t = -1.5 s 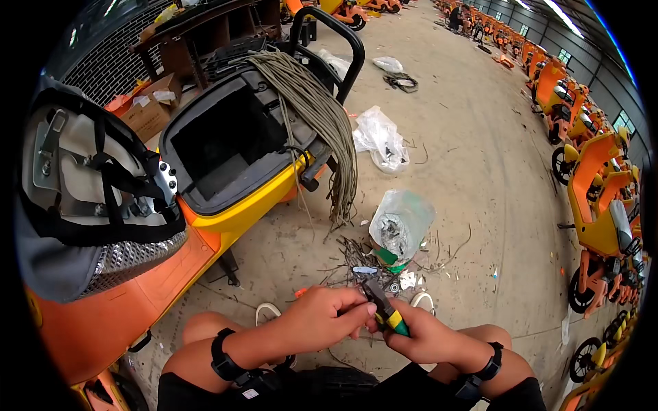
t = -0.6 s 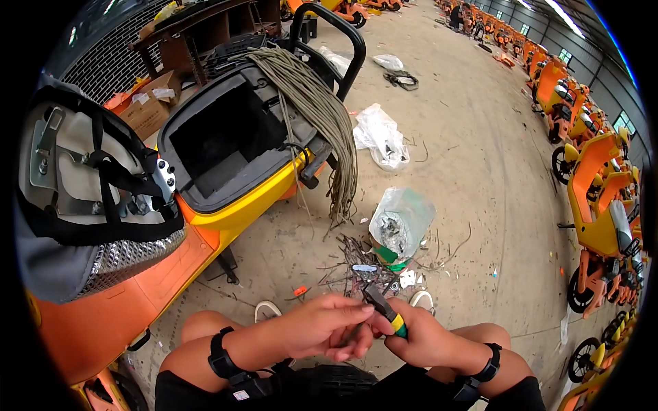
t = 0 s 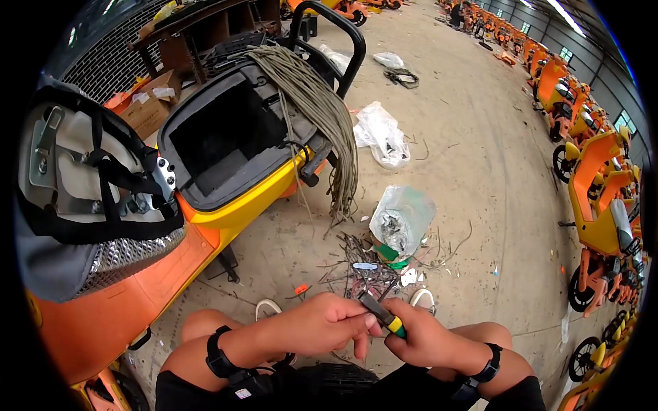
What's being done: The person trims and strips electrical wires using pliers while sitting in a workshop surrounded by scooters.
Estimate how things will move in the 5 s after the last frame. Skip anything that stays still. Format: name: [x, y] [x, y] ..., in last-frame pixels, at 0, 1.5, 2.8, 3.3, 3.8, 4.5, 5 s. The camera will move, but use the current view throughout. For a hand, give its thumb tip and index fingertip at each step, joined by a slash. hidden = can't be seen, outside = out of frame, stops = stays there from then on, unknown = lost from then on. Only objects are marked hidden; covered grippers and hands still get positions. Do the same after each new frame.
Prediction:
thin gray cable with red inner wires: [364, 311] [372, 303] [354, 302] [370, 296] [388, 308] [371, 300] [362, 302]
left hand: [374, 321]/[375, 336] [370, 304]/[389, 324] [347, 323]/[350, 302] [370, 308]/[366, 316] [363, 323]/[380, 353] [369, 317]/[360, 327] [349, 322]/[351, 310]
right hand: [389, 338]/[376, 309] [384, 333]/[377, 303] [383, 340]/[384, 329] [383, 329]/[382, 307] [380, 330]/[372, 306] [389, 331]/[384, 303] [380, 337]/[384, 323]

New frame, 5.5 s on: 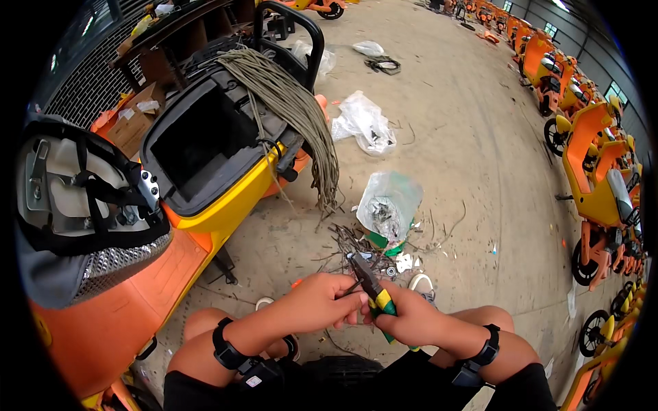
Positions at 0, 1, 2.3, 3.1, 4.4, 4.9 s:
pliers with yellow-green handles: [375, 291] [376, 302] [382, 307] [390, 290] stops
thin gray cable with red inner wires: [353, 289] [355, 293] [356, 293] [363, 275] [364, 274] [358, 276]
left hand: [365, 298]/[363, 307] [348, 294]/[351, 319] [353, 303]/[355, 301] [353, 287]/[356, 292] [354, 284]/[364, 286] [348, 281]/[360, 287]
right hand: [373, 320]/[368, 303] [380, 332]/[358, 297] [393, 347]/[358, 324] [390, 317]/[384, 279] [399, 322]/[375, 296] [394, 322]/[379, 284]

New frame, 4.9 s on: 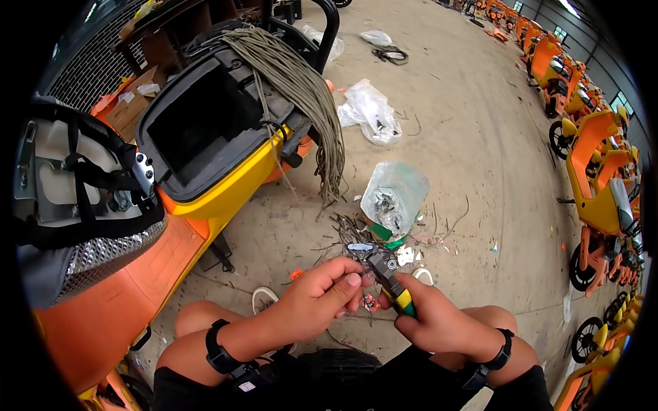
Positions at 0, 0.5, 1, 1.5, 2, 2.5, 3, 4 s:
pliers with yellow-green handles: [394, 287] [388, 290] [386, 294] [383, 303] [384, 297] [377, 282] [379, 286] [377, 290]
thin gray cable with red inner wires: [366, 271] [359, 268] [352, 269] [348, 273] [348, 268] [343, 260] [344, 264] [348, 267]
left hand: [356, 276]/[367, 283] [351, 274]/[362, 281] [378, 299]/[352, 271] [369, 297]/[336, 286] [368, 284]/[337, 286] [363, 275]/[330, 276] [359, 277]/[339, 279] [371, 285]/[334, 280]
right hand: [401, 321]/[386, 280] [396, 322]/[382, 285] [388, 330]/[381, 307] [387, 335]/[375, 311] [380, 336]/[370, 312] [374, 313]/[372, 291] [380, 315]/[375, 285] [386, 320]/[373, 282]

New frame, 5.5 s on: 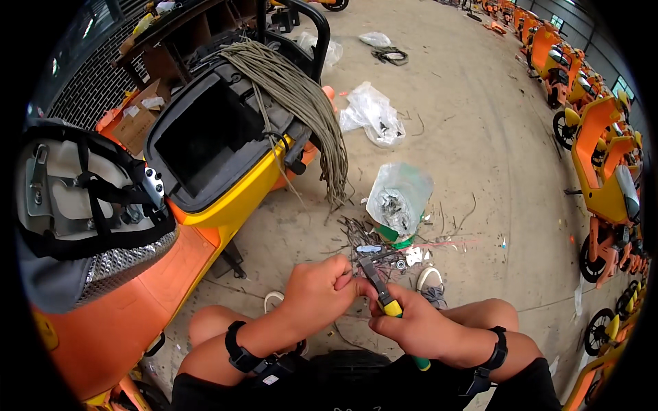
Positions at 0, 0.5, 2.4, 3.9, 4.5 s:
pliers with yellow-green handles: [385, 297] [385, 305] [390, 301] [362, 269] [364, 268]
thin gray cable with red inner wires: [350, 274] [353, 280] [350, 285] [346, 243] [345, 245]
left hand: [363, 283]/[334, 287] [368, 294]/[334, 294] [353, 297]/[329, 303] [354, 235]/[347, 248] [362, 234]/[347, 253]
right hand: [369, 324]/[372, 312] [372, 334]/[373, 323] [381, 322]/[375, 316] [366, 304]/[350, 294] [365, 308]/[352, 293]

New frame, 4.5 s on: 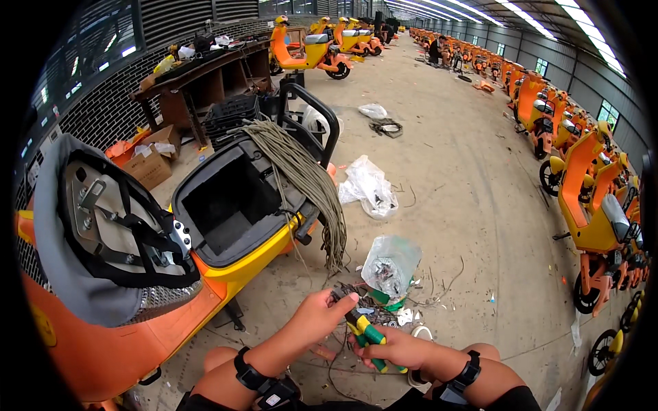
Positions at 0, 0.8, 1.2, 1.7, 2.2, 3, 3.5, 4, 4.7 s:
pliers with yellow-green handles: [359, 323] [374, 285] [362, 290] [359, 301] [361, 299] [354, 302] [361, 313] [365, 328] [353, 329]
thin gray cable with red inner wires: [344, 303] [387, 270] [372, 281] [353, 297] [353, 296] [347, 294] [336, 303] [334, 313] [326, 311]
left hand: [358, 294]/[346, 309] [207, 403]/outside outside outside outside [225, 407]/outside [327, 278]/[333, 279] [324, 307]/[329, 317] [324, 309]/[327, 318]
right hand: [360, 354]/[348, 343] [359, 301]/[355, 308] [349, 305]/[346, 313] [347, 319]/[345, 326] [350, 315]/[347, 324] [343, 325]/[343, 332] [360, 344]/[352, 339] [368, 360]/[363, 350] [359, 359]/[359, 347]

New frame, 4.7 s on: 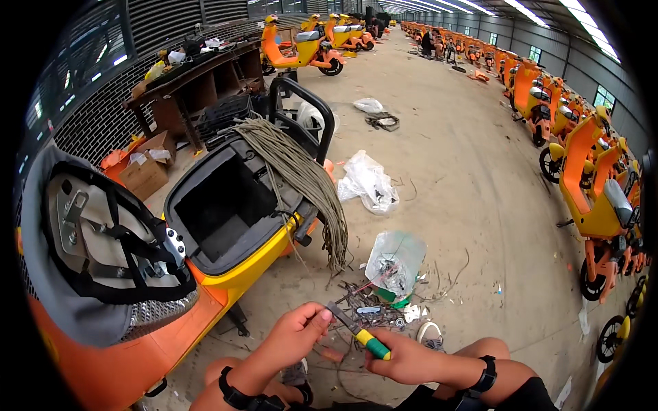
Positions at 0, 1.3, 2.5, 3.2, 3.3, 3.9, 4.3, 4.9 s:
pliers with yellow-green handles: [360, 333] [366, 336] [357, 339] [364, 341] [365, 340] [369, 335] [371, 344] [389, 352]
thin gray cable with red inner wires: [331, 315] [341, 310] [331, 312] [336, 319] [339, 320] [338, 313] [339, 322] [342, 334]
left hand: [328, 314]/[332, 323] [345, 323]/[339, 314] [336, 325]/[311, 313] [349, 328]/[325, 322] [350, 331]/[329, 324] [342, 318]/[341, 317] [347, 326]/[342, 329] [333, 337]/[337, 342]
right hand: [368, 364]/[367, 351] [370, 369]/[371, 358] [356, 372]/[358, 360] [360, 375]/[358, 370] [362, 375]/[360, 372] [367, 359]/[366, 346] [363, 369]/[364, 362] [374, 377]/[372, 364]

